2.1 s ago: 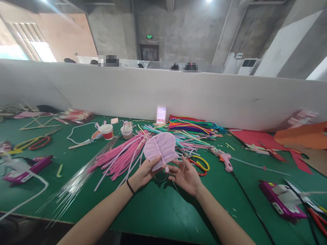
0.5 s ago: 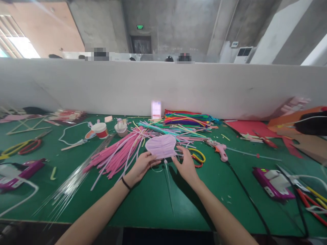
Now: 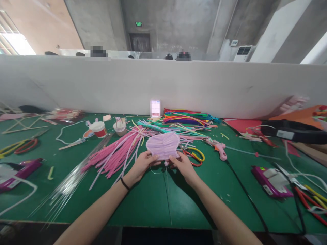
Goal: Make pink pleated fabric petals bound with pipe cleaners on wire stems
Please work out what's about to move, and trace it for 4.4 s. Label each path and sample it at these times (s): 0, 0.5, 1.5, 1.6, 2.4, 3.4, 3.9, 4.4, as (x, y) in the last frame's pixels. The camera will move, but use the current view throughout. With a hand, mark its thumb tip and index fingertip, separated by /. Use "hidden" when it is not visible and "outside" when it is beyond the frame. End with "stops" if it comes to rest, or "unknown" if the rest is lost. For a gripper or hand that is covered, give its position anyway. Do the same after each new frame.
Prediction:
pale pink pipe-cleaner petal on wire stem: (163, 146) (165, 148) (148, 145) (148, 145) (155, 149) (143, 143) (152, 146) (156, 148)
short pale pink pipe cleaner: hidden hidden hidden hidden hidden hidden (172, 147) (157, 162)
left hand: (160, 156)/(161, 152) (161, 159)/(162, 155) (138, 146)/(141, 141) (138, 146)/(141, 141) (142, 145)/(146, 142) (132, 145)/(136, 141) (139, 145)/(143, 141) (143, 145)/(148, 141)
right hand: (169, 156)/(169, 156) (167, 158)/(167, 159) (169, 161)/(165, 154) (167, 162)/(164, 156) (169, 159)/(168, 160) (182, 148)/(182, 150) (182, 146)/(179, 150) (171, 159)/(171, 159)

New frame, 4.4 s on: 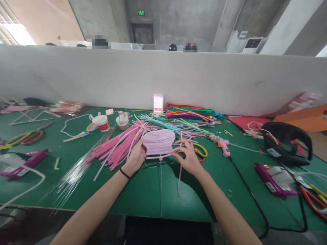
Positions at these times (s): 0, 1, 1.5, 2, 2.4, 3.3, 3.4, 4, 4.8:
pale pink pipe-cleaner petal on wire stem: (158, 142) (158, 142) (161, 146) (166, 151) (165, 149) stops
short pale pink pipe cleaner: (159, 157) (173, 146) (171, 158) (167, 162) (167, 161) (165, 155) stops
left hand: (145, 139)/(150, 135) (145, 139)/(150, 136) (149, 142)/(153, 142) (158, 168)/(158, 165) (159, 160)/(160, 160) (162, 155)/(163, 155) (163, 155)/(164, 155) (165, 156)/(166, 155) (163, 154)/(163, 156)
right hand: (174, 153)/(173, 154) (180, 147)/(179, 147) (183, 152)/(183, 154) (179, 158)/(180, 159) (178, 158)/(178, 156) (170, 157)/(164, 154) (169, 156)/(166, 155) (167, 157)/(165, 157) (162, 165)/(166, 162)

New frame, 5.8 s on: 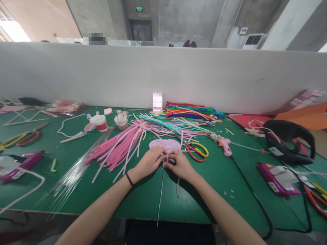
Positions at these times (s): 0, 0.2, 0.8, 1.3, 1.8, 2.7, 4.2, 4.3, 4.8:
pale pink pipe-cleaner petal on wire stem: (166, 146) (165, 146) (165, 147) (165, 147) (166, 146) (167, 144) (162, 140) stops
short pale pink pipe cleaner: (167, 158) (167, 158) (165, 157) (163, 157) (165, 155) (167, 151) (163, 151) stops
left hand: (165, 156)/(167, 157) (165, 156)/(167, 157) (163, 154)/(165, 154) (163, 157)/(164, 157) (164, 158)/(166, 154) (156, 152)/(157, 153) (163, 152)/(146, 133) (163, 152)/(144, 130) (163, 152)/(146, 130)
right hand: (164, 164)/(164, 162) (163, 165)/(164, 162) (164, 162)/(164, 163) (164, 159)/(164, 160) (165, 156)/(166, 163) (179, 148)/(180, 151) (172, 152)/(176, 150) (172, 151)/(176, 146) (170, 152)/(169, 153)

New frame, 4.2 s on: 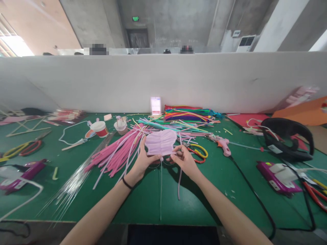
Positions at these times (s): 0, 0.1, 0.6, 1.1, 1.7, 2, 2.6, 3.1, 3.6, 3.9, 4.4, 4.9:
pale pink pipe-cleaner petal on wire stem: (161, 143) (160, 141) (161, 141) (160, 142) (161, 143) (160, 142) (159, 143) (160, 146) (161, 151) (161, 151) (163, 151) (163, 150)
short pale pink pipe cleaner: (162, 154) (163, 154) (163, 154) (164, 154) (165, 155) (165, 154) (164, 156) (165, 157) (160, 162) (160, 162) (164, 162) (165, 160)
left hand: (162, 155)/(146, 137) (163, 155)/(143, 135) (162, 155)/(145, 134) (162, 154)/(148, 135) (164, 157)/(150, 136) (164, 156)/(150, 136) (163, 155)/(150, 135) (160, 153)/(157, 141) (152, 164)/(153, 163) (154, 162)/(154, 163) (155, 165)/(159, 162) (157, 161)/(160, 160)
right hand: (171, 155)/(175, 152) (171, 154)/(175, 149) (169, 154)/(169, 156) (168, 156)/(170, 159) (166, 157)/(166, 157) (168, 154)/(170, 157) (174, 151)/(174, 151) (177, 149)/(174, 152) (168, 166)/(167, 163) (167, 164)/(167, 164) (171, 161)/(171, 162) (173, 160)/(172, 161)

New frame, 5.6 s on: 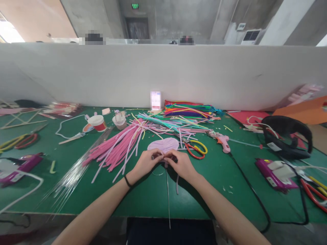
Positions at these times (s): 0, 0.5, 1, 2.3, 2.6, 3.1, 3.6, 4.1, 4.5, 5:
left hand: (164, 156)/(164, 158) (166, 158)/(167, 157) (166, 158)/(166, 161) (164, 153)/(165, 155) (164, 153)/(164, 154) (163, 152)/(163, 154) (164, 152)/(164, 153) (165, 152)/(165, 152) (165, 152)/(165, 150) (165, 153)/(164, 153)
right hand: (165, 159)/(164, 159) (173, 167)/(171, 164) (173, 162)/(174, 161) (166, 158)/(165, 157) (166, 158)/(166, 160) (169, 157)/(169, 159) (167, 156)/(168, 159) (167, 156)/(166, 159) stops

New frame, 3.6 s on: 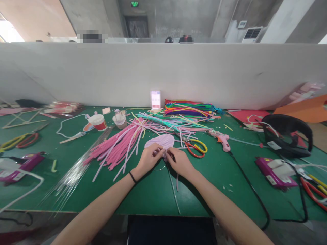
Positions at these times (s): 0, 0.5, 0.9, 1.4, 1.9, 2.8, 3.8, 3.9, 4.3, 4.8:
short pale pink pipe cleaner: (165, 153) (165, 154) (164, 153) (165, 153) (165, 153) (169, 150) hidden hidden hidden (166, 130)
left hand: (164, 151)/(164, 152) (165, 151)/(165, 150) (165, 151)/(165, 149) (165, 152)/(164, 152) (166, 152)/(163, 154) (164, 155)/(159, 159) (169, 153)/(172, 130) (171, 152)/(175, 128) unknown
right hand: (167, 155)/(168, 158) (167, 155)/(166, 158) (166, 155)/(166, 158) (166, 156)/(165, 158) (164, 156)/(164, 158) (174, 146)/(176, 147) (173, 146)/(172, 146) (172, 147)/(171, 148) (199, 95)/(198, 82) (166, 131)/(166, 130)

